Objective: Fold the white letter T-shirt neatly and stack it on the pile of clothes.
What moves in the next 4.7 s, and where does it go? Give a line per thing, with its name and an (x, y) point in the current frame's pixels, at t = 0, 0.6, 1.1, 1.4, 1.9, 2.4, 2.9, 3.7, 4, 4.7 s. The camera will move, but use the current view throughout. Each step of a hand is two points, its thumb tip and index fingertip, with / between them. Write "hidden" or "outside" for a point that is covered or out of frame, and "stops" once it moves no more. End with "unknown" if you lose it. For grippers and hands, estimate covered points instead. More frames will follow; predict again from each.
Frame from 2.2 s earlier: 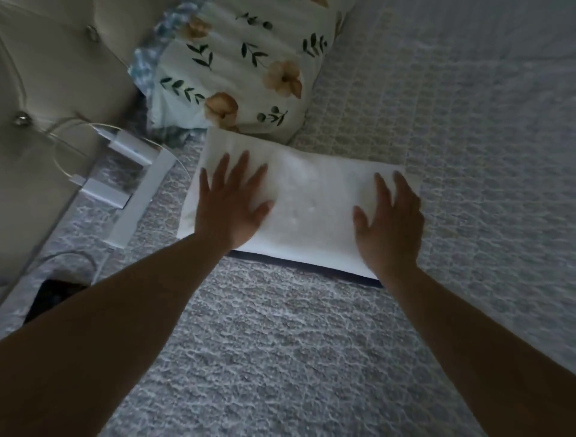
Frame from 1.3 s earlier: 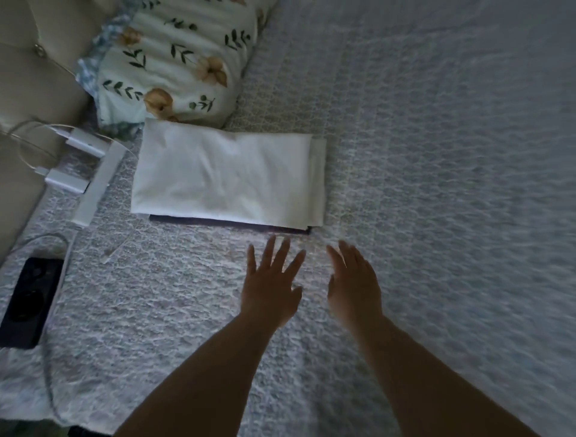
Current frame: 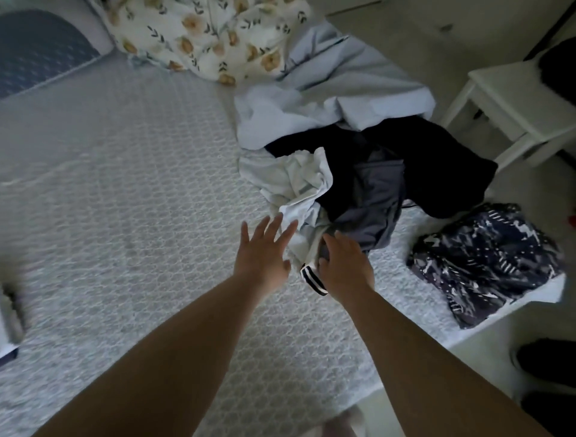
white T-shirt with red letters and black trim: (295, 194) (298, 198) (302, 201) (301, 200) (236, 220) (128, 196) (3, 265) outside (17, 249) outside
left hand: (290, 254)/(294, 213) (313, 271)/(308, 246) (313, 248)/(312, 251) (312, 235)/(311, 234) (205, 213)/(213, 219) (24, 191)/outside outside unknown
right hand: (323, 254)/(327, 230) (321, 249)/(314, 241) (326, 251)/(329, 254) (319, 230)/(321, 235) (217, 171)/(227, 184) outside outside unknown

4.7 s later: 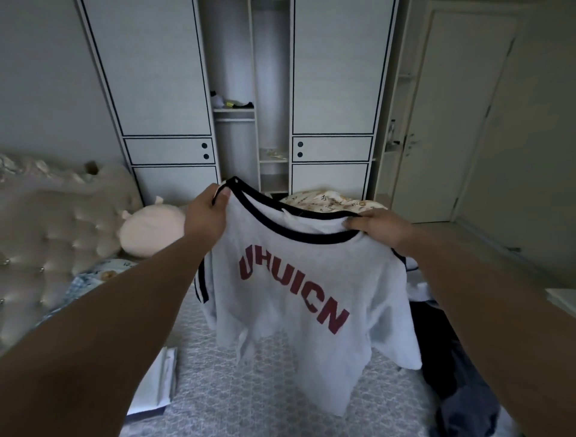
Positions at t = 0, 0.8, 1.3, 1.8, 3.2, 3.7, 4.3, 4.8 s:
white T-shirt with red letters and black trim: (304, 302) (309, 310) (308, 315) (335, 349) (359, 414) (357, 396) outside (277, 350)
left hand: (224, 187)/(228, 200) (256, 200)/(264, 209) (233, 179)/(232, 197) (269, 249)/(242, 242) (253, 332)/(249, 333) (240, 317)/(229, 322) (218, 390)/(216, 389) (237, 300)/(219, 285)
right hand: (340, 221)/(340, 229) (374, 179)/(369, 184) (364, 206)/(367, 211) (421, 206)/(420, 215) (456, 303)/(446, 306) (479, 270)/(468, 267) (370, 361)/(373, 374) (292, 290)/(308, 274)

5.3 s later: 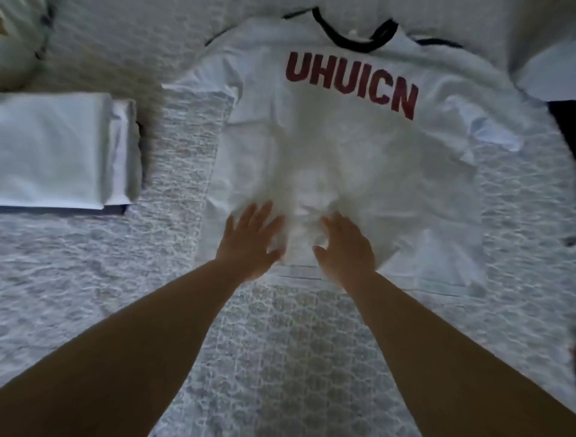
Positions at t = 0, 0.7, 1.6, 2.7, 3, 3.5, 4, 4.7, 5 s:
white T-shirt with red letters and black trim: (347, 153) (342, 166) (332, 181) (344, 183) (353, 183) (388, 193) (384, 198) (396, 206) (388, 205)
left hand: (283, 245)/(282, 207) (219, 267)/(209, 242) (183, 270)/(196, 262) (331, 320)/(342, 288) (389, 308)/(395, 291) (414, 314)/(412, 315) (408, 326)/(416, 326) (420, 334)/(425, 332) (432, 323)/(428, 320)
right hand: (315, 239)/(323, 211) (300, 276)/(307, 267) (300, 293)/(290, 285) (416, 306)/(421, 299) (460, 305)/(470, 294) (485, 324)/(491, 322) (480, 319)/(482, 305) (493, 343)/(495, 325) (489, 295)/(483, 306)

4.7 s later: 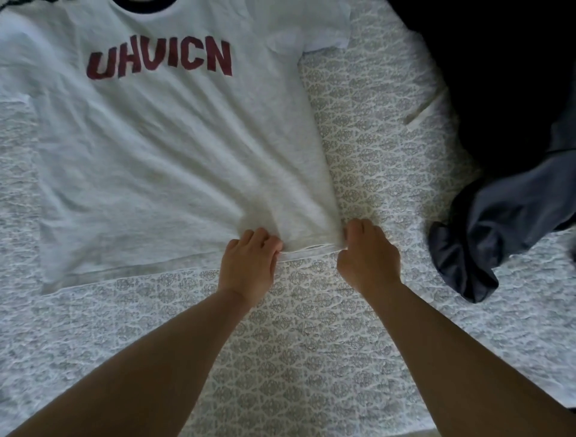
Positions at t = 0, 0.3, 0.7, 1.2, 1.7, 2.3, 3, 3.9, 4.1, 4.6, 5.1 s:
white T-shirt with red letters and black trim: (180, 135) (181, 137) (187, 138) (171, 138) (166, 152) (137, 158) (150, 155) (153, 149) (162, 145) (174, 143) (183, 135)
left hand: (272, 258)/(273, 254) (276, 244)/(280, 242) (284, 250)/(289, 248) (227, 260)/(234, 251) (48, 260)/(71, 271) (81, 261)/(79, 274) (56, 268)/(69, 271) (99, 261)/(90, 237) (174, 268)/(168, 233) (264, 265)/(272, 223) (284, 200)/(286, 177)
right hand: (347, 245)/(349, 227) (328, 199)/(334, 212) (347, 205)/(346, 215) (284, 252)/(273, 216) (154, 264)/(152, 241) (130, 276)/(130, 249) (139, 275)/(146, 269) (165, 250)/(167, 232) (223, 252)/(224, 234) (337, 204)/(340, 206) (323, 163)/(336, 170)

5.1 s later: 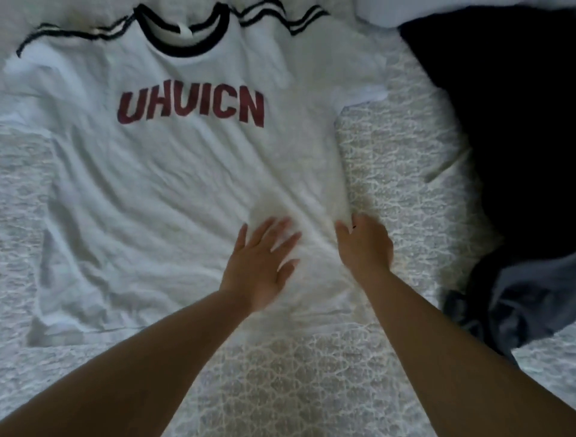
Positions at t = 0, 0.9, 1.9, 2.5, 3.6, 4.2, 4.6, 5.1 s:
white T-shirt with red letters and black trim: (198, 176) (218, 163) (203, 168) (172, 184) (161, 189) (164, 188) (190, 197) (203, 176)
left hand: (296, 254)/(299, 226) (305, 92)/(300, 62) (186, 83)/(173, 64) (288, 252)/(291, 215) (250, 251)/(247, 255) (249, 227)/(235, 214) (228, 110)/(220, 98) (218, 116)/(193, 89)
right hand: (339, 215)/(351, 221) (392, 82)/(409, 91) (264, 135)/(273, 120) (306, 260)/(315, 239) (274, 284)/(287, 281) (299, 259)/(310, 245) (283, 167)/(288, 144) (263, 82)/(264, 53)

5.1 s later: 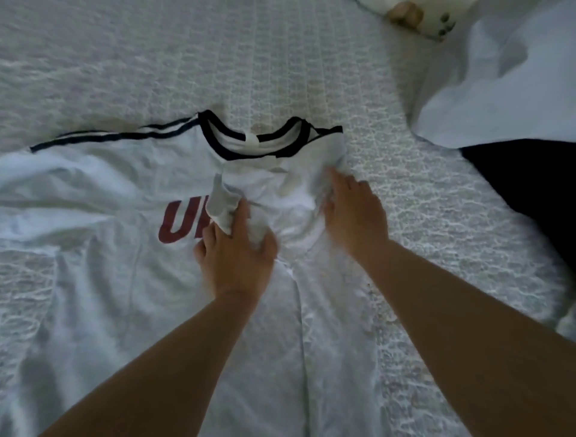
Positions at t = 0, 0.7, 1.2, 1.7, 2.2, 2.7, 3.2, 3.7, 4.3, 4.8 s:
white T-shirt with red letters and black trim: (234, 297) (234, 295) (236, 295) (228, 298) (235, 309) (209, 361) (211, 370) (195, 388) (169, 373) (206, 341)
left hand: (267, 230)/(237, 198) (247, 209)/(201, 182) (243, 208)/(192, 178) (261, 162)/(266, 163) (335, 223)/(321, 184) outside outside outside outside outside
right hand: (325, 196)/(326, 166) (286, 173)/(309, 136) (302, 233)/(323, 207) (326, 244)/(326, 214) (329, 244)/(339, 211) outside outside outside outside outside

